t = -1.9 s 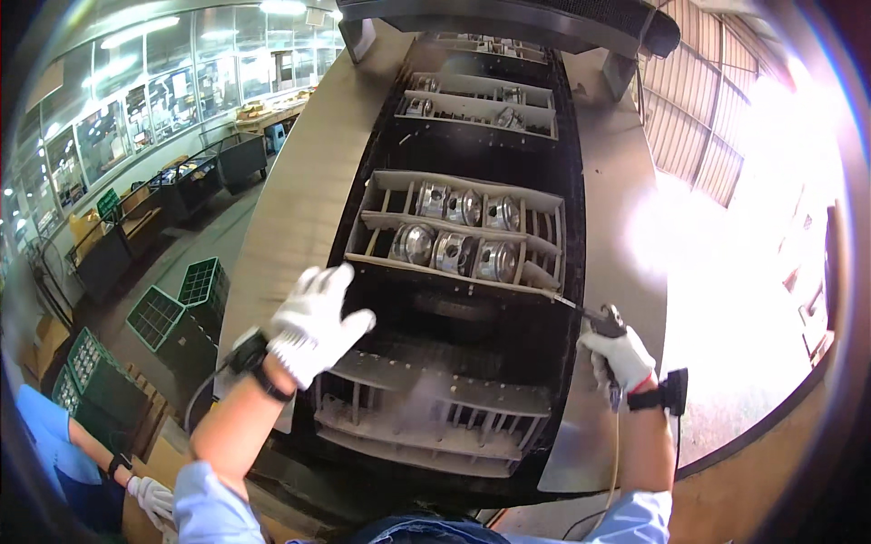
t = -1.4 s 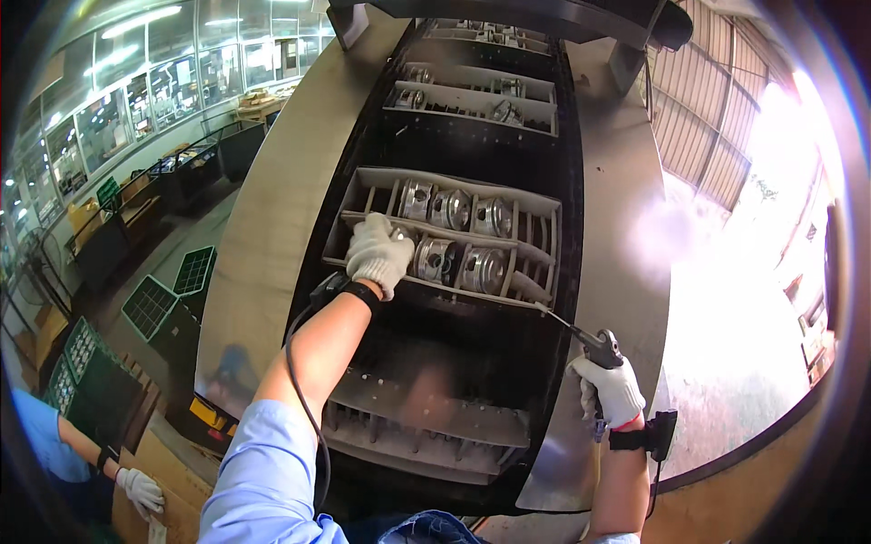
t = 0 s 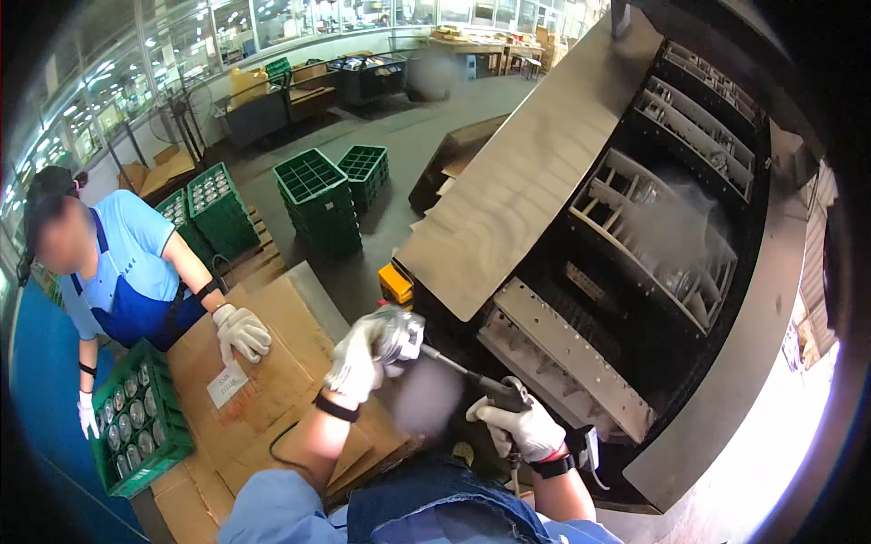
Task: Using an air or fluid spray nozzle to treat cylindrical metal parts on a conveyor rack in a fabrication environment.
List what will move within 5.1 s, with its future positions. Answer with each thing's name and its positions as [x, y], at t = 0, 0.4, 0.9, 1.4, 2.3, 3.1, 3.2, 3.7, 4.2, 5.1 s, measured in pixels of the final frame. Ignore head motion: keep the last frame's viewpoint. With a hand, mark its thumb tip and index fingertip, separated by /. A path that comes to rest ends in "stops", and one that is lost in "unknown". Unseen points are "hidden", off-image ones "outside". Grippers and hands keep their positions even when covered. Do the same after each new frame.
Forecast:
air spray gun: [501, 392] [409, 402] [706, 382] [697, 397] [681, 380] [494, 383] [466, 401] [469, 382] [708, 389] [664, 373]
metal piston: [399, 336] [287, 387] hidden hidden hidden hidden hidden hidden hidden hidden
metal piston: [651, 253] [651, 253] [651, 253] [648, 256] [650, 252] [382, 317] [349, 339] [280, 386] hidden hidden
metal piston: [680, 283] [680, 283] [680, 283] [680, 283] [680, 283] [680, 283] [680, 283] [680, 283] [680, 283] [626, 277]
left hand: [378, 322]/[394, 318] [278, 374]/[280, 369] [512, 281]/[504, 243] [645, 260]/[628, 253] [638, 248]/[642, 244] [358, 305]/[374, 301] [328, 326]/[339, 322] [291, 387]/[254, 352] [638, 306]/[641, 259] [606, 252]/[633, 264]
right hand: [477, 410]/[470, 409] [415, 416]/[415, 415] [689, 379]/[684, 388] [684, 398]/[675, 398] [658, 380]/[649, 378] [469, 412]/[464, 411] [438, 426]/[434, 426] [456, 400]/[461, 405] [691, 393]/[683, 395] [649, 383]/[633, 386]

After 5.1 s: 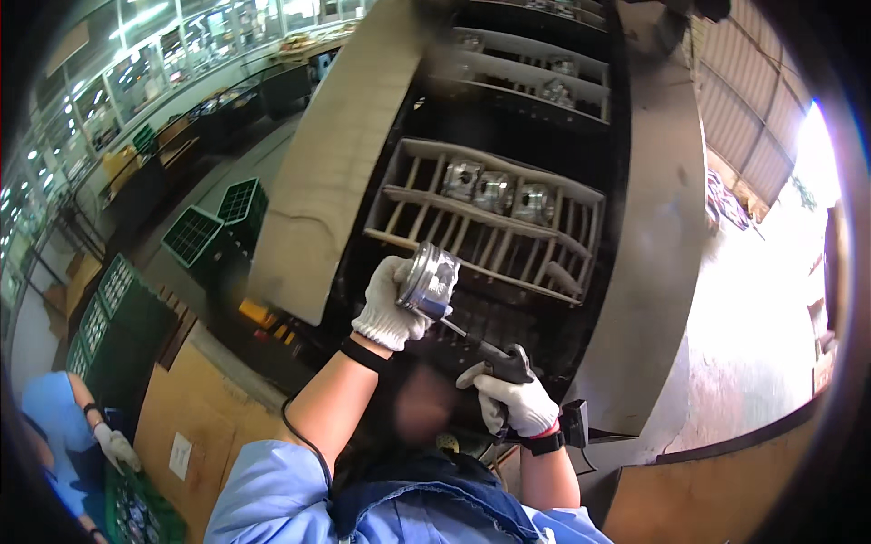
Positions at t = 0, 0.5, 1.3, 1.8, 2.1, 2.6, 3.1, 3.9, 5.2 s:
air spray gun: [502, 363] [380, 385] [573, 276] [568, 338] [560, 327] [420, 327] [358, 386] [605, 283] [456, 322]
metal piston: [430, 280] [260, 351] [217, 408] [199, 435] stops
metal piston: [461, 180] [461, 180] [461, 180] [462, 180] [442, 189] [319, 261] [248, 341] [217, 375] [217, 375]
metal piston: [494, 192] [494, 192] [494, 192] [494, 192] [494, 192] [494, 192] [494, 192] [494, 192] [365, 261]
left hand: [406, 260]/[443, 259] [235, 343]/[267, 326] [205, 400]/[191, 390] [461, 191]/[436, 190] [428, 191]/[433, 186] [317, 266]/[314, 256] [261, 343]/[224, 312] [306, 272]/[278, 246] [337, 258]/[368, 250]
right hand: [482, 381]/[470, 384] [364, 409]/[357, 414] [539, 282]/[534, 281] [551, 344]/[545, 348] [534, 336]/[522, 338] [395, 351]/[394, 354] [343, 409]/[339, 410] [580, 287]/[577, 293] [432, 349]/[422, 352]

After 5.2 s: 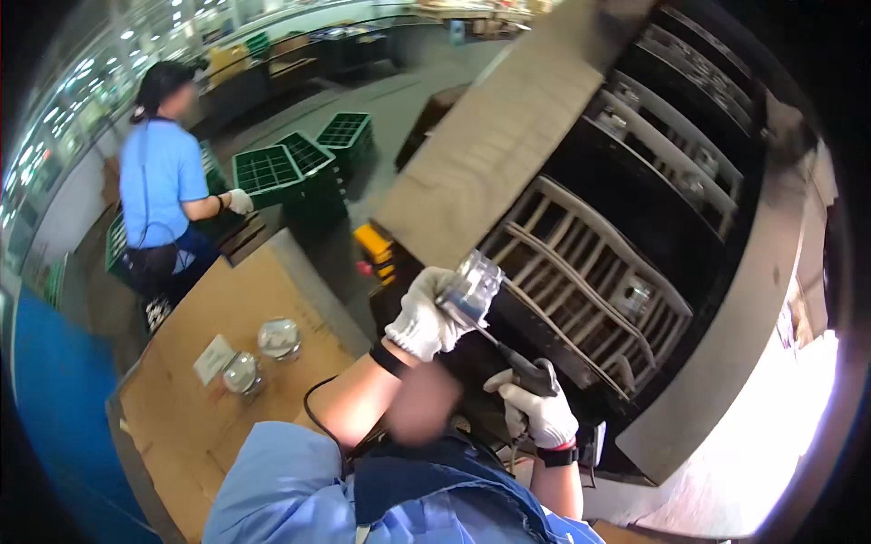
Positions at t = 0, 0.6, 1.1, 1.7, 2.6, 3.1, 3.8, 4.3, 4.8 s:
air spray gun: [529, 374] [408, 400] [659, 389] [659, 411] [516, 362] [422, 349] [750, 194] [743, 266] [738, 259]
metal piston: [471, 288] [300, 372] [291, 368] [291, 368] [291, 368] [291, 368] hidden hidden hidden
metal piston: [631, 298] [631, 298] [631, 298] [630, 291] [373, 293] [242, 372] [307, 352] hidden hidden
left hand: [441, 271]/[473, 275] [299, 370]/[288, 353] [485, 312]/[485, 269] [637, 289]/[631, 273] [358, 291]/[358, 259] [232, 369]/[227, 349] [277, 278]/[259, 262] [601, 149]/[600, 113] [603, 131]/[598, 117]
right hand: [502, 390]/[490, 387] [385, 416]/[387, 420] [645, 390]/[640, 394] [639, 412]/[632, 409] [491, 384]/[480, 385] [407, 372]/[415, 375] [739, 205]/[739, 225] [728, 270]/[728, 285] [726, 264]/[721, 274]

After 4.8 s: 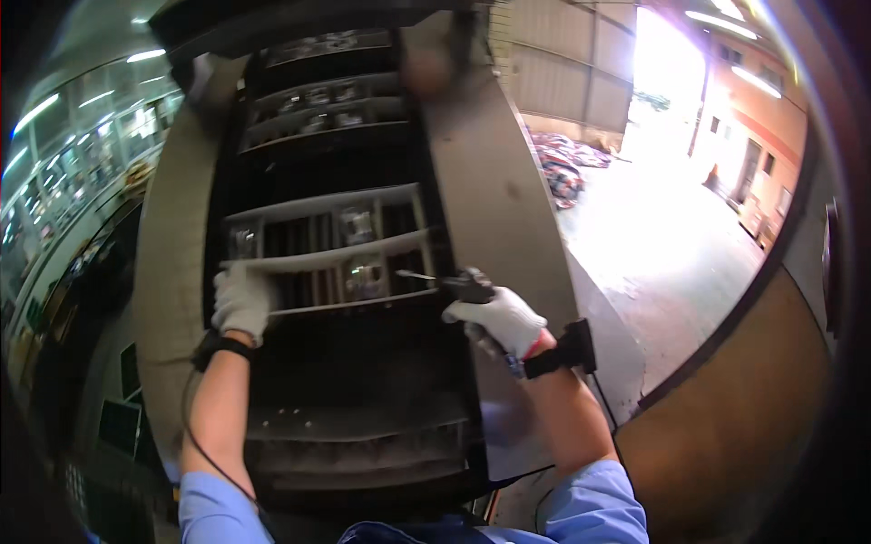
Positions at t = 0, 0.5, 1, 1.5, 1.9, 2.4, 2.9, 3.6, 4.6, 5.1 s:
air spray gun: [467, 287] [384, 415] [328, 457] [283, 515] outside [469, 299] [482, 323] [351, 394] [412, 274] [477, 286]
metal piston: [242, 283] [259, 358] [234, 426] [216, 523] outside hidden hidden hidden hidden hidden
metal piston: [365, 279] [365, 279] [365, 279] [365, 279] [365, 279] [365, 279] [372, 266] [240, 353] hidden hidden
left hand: [253, 284]/[243, 270] [239, 360]/[269, 344] [213, 432]/[226, 409] [207, 534]/[207, 508] outside [207, 472]/[186, 460] [387, 270]/[358, 275] [263, 358]/[241, 339] [204, 536]/[174, 532] [378, 235]/[353, 220]
right hand: [453, 313]/[458, 320] [369, 439]/[362, 446] [320, 483]/[318, 486] [294, 535]/[299, 540] outside [453, 311]/[458, 320] [465, 336]/[462, 342] [340, 418]/[338, 418] [397, 289]/[402, 296] [458, 300]/[455, 307]

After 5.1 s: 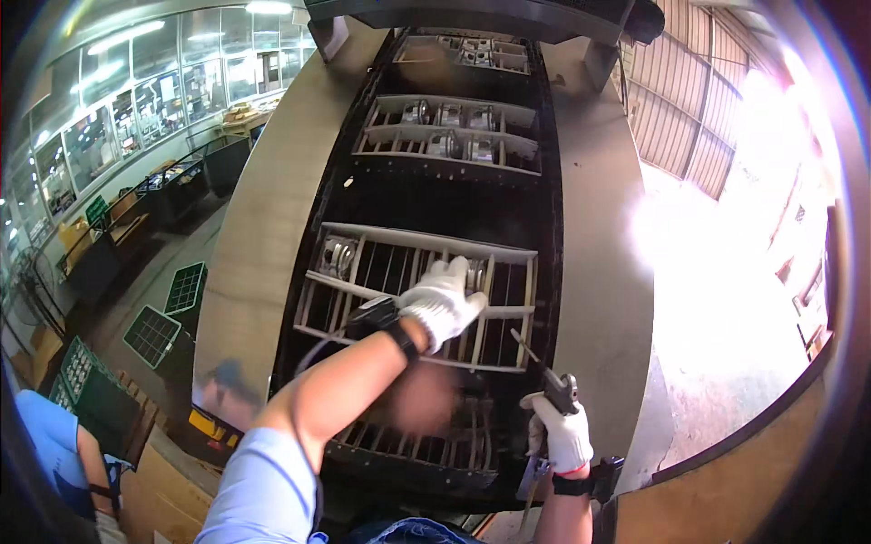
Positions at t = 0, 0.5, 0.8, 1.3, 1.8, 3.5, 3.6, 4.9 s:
air spray gun: [559, 392] [550, 398] [417, 429] [322, 477] [294, 466] [399, 427] [402, 423] [260, 490]
metal piston: [470, 275] [437, 291] [322, 359] [203, 454] outside hidden hidden hidden
metal piston: [338, 256] [338, 256] [338, 256] [338, 256] [338, 256] [281, 364] [270, 366] [183, 520]
left hand: [478, 297]/[455, 268] [416, 276]/[434, 263] [298, 352]/[342, 345] [187, 453]/[198, 431] [184, 531]/[188, 530] [260, 364]/[277, 353] [252, 368]/[265, 355] [171, 495]/[173, 499]
right hand: [535, 400]/[529, 404] [524, 407]/[512, 409] [394, 450]/[388, 455] [310, 502]/[310, 508] [293, 489]/[304, 480] [368, 447]/[361, 449] [377, 449]/[369, 449] [295, 492]/[296, 457]

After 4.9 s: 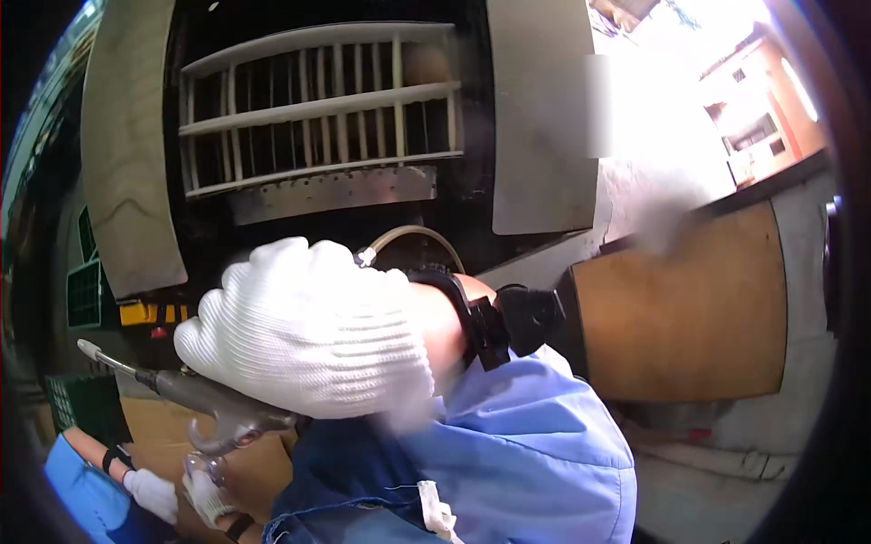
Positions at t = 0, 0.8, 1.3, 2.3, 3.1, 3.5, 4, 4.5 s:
air spray gun: [218, 405] [176, 306] [260, 287] [246, 323] outside outside outside outside
left hand: [183, 455]/[188, 456] [186, 474]/[189, 454] [170, 457]/[146, 461] [396, 315]/[416, 254] [244, 303]/[222, 291] [194, 276]/[157, 252] outside outside
right hand: [252, 384]/[232, 338] [296, 274]/[248, 231] [295, 302]/[284, 285] [261, 340]/[259, 324] outside outside outside outside

